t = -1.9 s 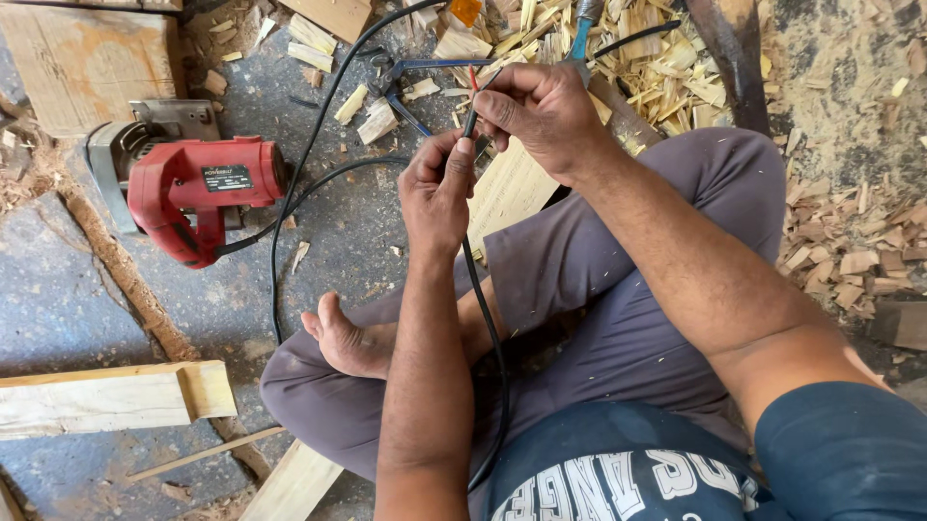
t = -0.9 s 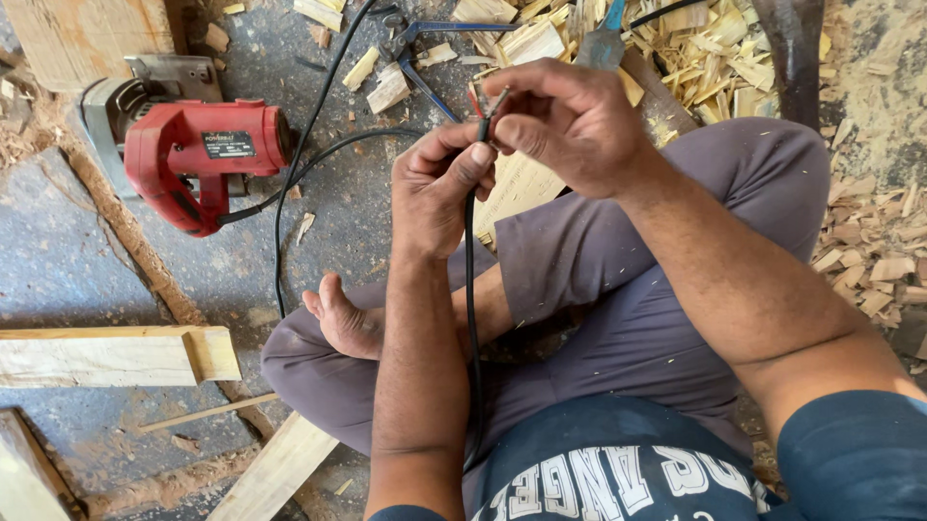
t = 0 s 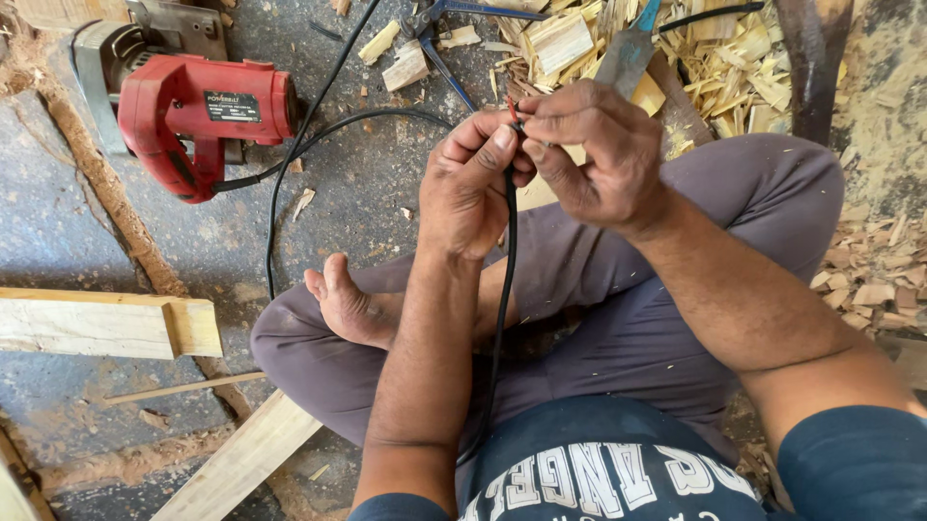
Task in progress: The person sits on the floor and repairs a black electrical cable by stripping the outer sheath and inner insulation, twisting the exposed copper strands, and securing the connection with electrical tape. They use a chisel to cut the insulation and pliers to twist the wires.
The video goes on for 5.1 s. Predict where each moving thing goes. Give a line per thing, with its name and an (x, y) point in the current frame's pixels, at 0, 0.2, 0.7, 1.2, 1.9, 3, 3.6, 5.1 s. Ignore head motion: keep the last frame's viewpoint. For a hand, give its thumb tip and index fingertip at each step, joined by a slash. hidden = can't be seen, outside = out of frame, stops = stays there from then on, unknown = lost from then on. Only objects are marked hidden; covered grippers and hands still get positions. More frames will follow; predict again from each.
black electrical cable: (511, 258) (549, 260) (527, 249) (521, 243) (539, 255) (497, 276) (494, 259) (498, 260)
left hand: (508, 127)/(519, 119) (523, 124)/(540, 115) (533, 123)/(547, 97) (548, 122)/(558, 106) (524, 111)/(537, 95) (535, 101)/(543, 81) (533, 103)/(535, 97) (511, 96)/(532, 89)
right hand: (534, 139)/(546, 129) (552, 147)/(568, 134) (586, 99)/(576, 89) (603, 90)/(590, 87) (538, 139)/(560, 133) (580, 84)/(588, 74) (539, 132)/(562, 125) (541, 127)/(549, 107)

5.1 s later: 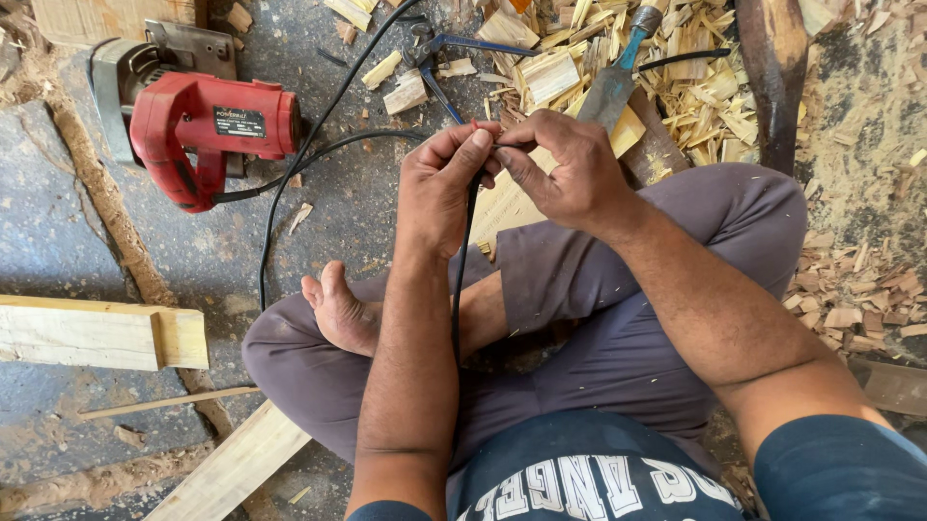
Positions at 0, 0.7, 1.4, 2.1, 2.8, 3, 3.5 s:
black electrical cable: (462, 266) (499, 288) (536, 398) (506, 346) (519, 420) (508, 402) (445, 298)
left hand: (476, 133)/(495, 128) (469, 163)/(482, 161) (515, 328)/(524, 314) (473, 300)/(481, 299) (509, 332)/(529, 307) (515, 310)/(545, 303) (457, 200)/(483, 179)
right hand: (497, 159)/(504, 144) (513, 186)/(498, 175) (564, 390)/(553, 371) (527, 312)/(514, 309) (570, 311)/(558, 276) (583, 293)/(568, 253) (498, 120)/(505, 58)

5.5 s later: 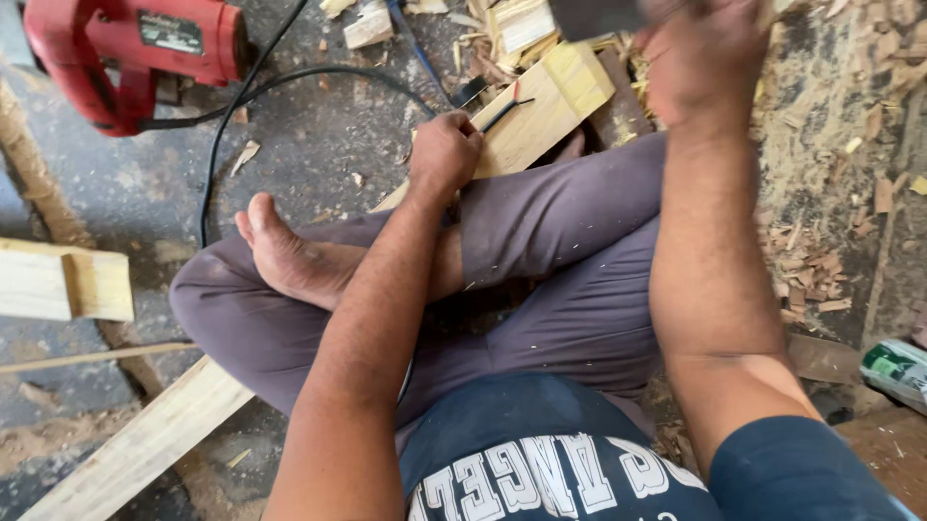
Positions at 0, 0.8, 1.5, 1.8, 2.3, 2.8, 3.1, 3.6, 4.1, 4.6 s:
chisel with wooden handle and blue neck: (616, 14) (586, 77) (553, 72) (608, 67) (584, 93) (562, 108) (541, 65) (569, 91) (575, 82) (635, 62)
left hand: (479, 135)/(472, 136) (481, 134)/(474, 126) (479, 131)/(485, 117) (484, 128)/(488, 127) (487, 122)/(482, 129) (491, 122)/(479, 129) (488, 123)/(481, 130) (482, 126)/(489, 119) (478, 123)/(484, 116) (484, 120)/(485, 126)
right hand: outside (524, 103)/(522, 77) (504, 92)/(502, 80) (536, 87)/(538, 69) (519, 109)/(517, 92) (511, 113)/(507, 100) (500, 87)/(497, 75) (517, 114)/(516, 101) (525, 103)/(522, 92) (549, 77)/(551, 59)

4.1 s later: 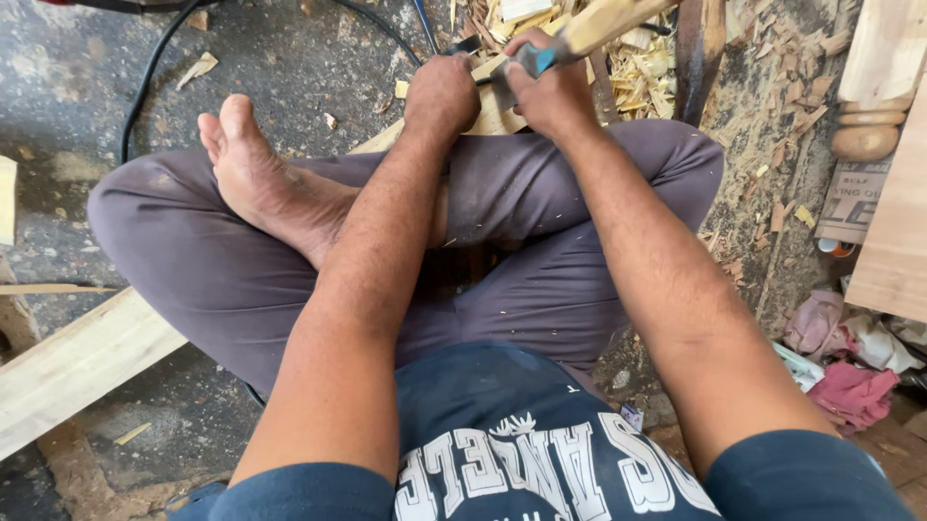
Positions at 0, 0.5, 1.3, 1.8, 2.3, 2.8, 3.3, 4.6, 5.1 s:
black electrical cable: (484, 81) (488, 76) (484, 80) (476, 78) (481, 42) (405, 210) (437, 223) (458, 228) (449, 101)
chisel with wooden handle and blue neck: (562, 52) (621, 39) (537, 45) (516, 22) (627, 14) (587, 36) (621, 24) (633, 68) outside
left hand: (460, 80)/(464, 76) (467, 78)/(465, 86) (463, 80)/(469, 81) (464, 80)/(467, 75) (465, 51)/(465, 38) (483, 88)/(492, 80) (498, 103)/(507, 87) (491, 129)/(495, 115) (443, 114)/(436, 113)
right hand: (513, 63)/(512, 51) (542, 39)/(547, 21) (501, 51)/(501, 43) (495, 52)/(505, 51) (573, 11)/outside (526, 64)/(510, 62) (550, 62)/(522, 79) (557, 93)/(534, 105) outside

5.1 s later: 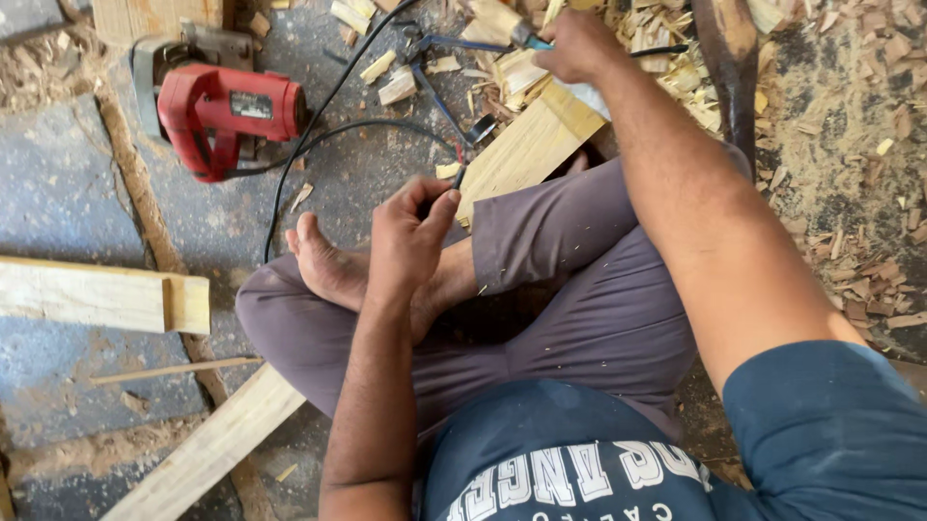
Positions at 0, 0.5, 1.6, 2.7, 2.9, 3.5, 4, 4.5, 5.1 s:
black electrical cable: (455, 182) (435, 250) (494, 336) (479, 331) (478, 324) (507, 370) (495, 339) (506, 348) (508, 330)
chisel with wooden handle and blue neck: (536, 43) (582, 117) stops
left hand: (451, 195)/(449, 193) (445, 248)/(441, 236) (483, 353)/(483, 330) (469, 341)/(477, 326) (472, 330)/(481, 315) (494, 376)/(509, 374) (488, 345)/(498, 341) (499, 359)/(509, 350) (497, 350)/(504, 341)
right hand: (536, 58)/(546, 52) (457, 221)/(473, 202) (521, 339)/(513, 324) (498, 343)/(494, 338) (491, 337)/(488, 319) (519, 340)/(525, 369) (503, 349)/(499, 325) (534, 332)/(542, 351) (518, 306)/(550, 332)

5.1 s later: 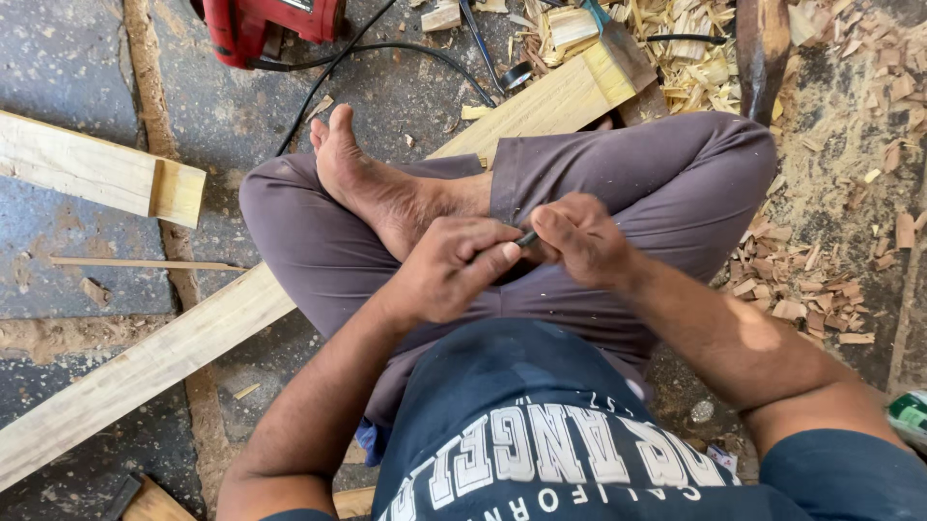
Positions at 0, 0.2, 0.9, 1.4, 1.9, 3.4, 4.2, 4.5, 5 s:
black electrical cable: (524, 240) (509, 262) (516, 238) (517, 258) (538, 270) (518, 187) (523, 200) (510, 201) (525, 204)
left hand: (515, 251)/(519, 248) (495, 255)/(509, 273) (501, 246)/(510, 254) (506, 264)/(518, 273) (527, 275)/(536, 284) (511, 202)/(512, 187) (523, 204)/(526, 188) (527, 177)/(534, 181) (513, 152)/(521, 157)
right hand: (539, 218)/(560, 255) (532, 229)/(533, 274) (527, 213)/(542, 246) (534, 237)/(526, 272) (563, 253)/(551, 285) (534, 190)/(537, 164) (543, 192)/(537, 183) (538, 178)/(541, 165) (554, 167)/(551, 164)

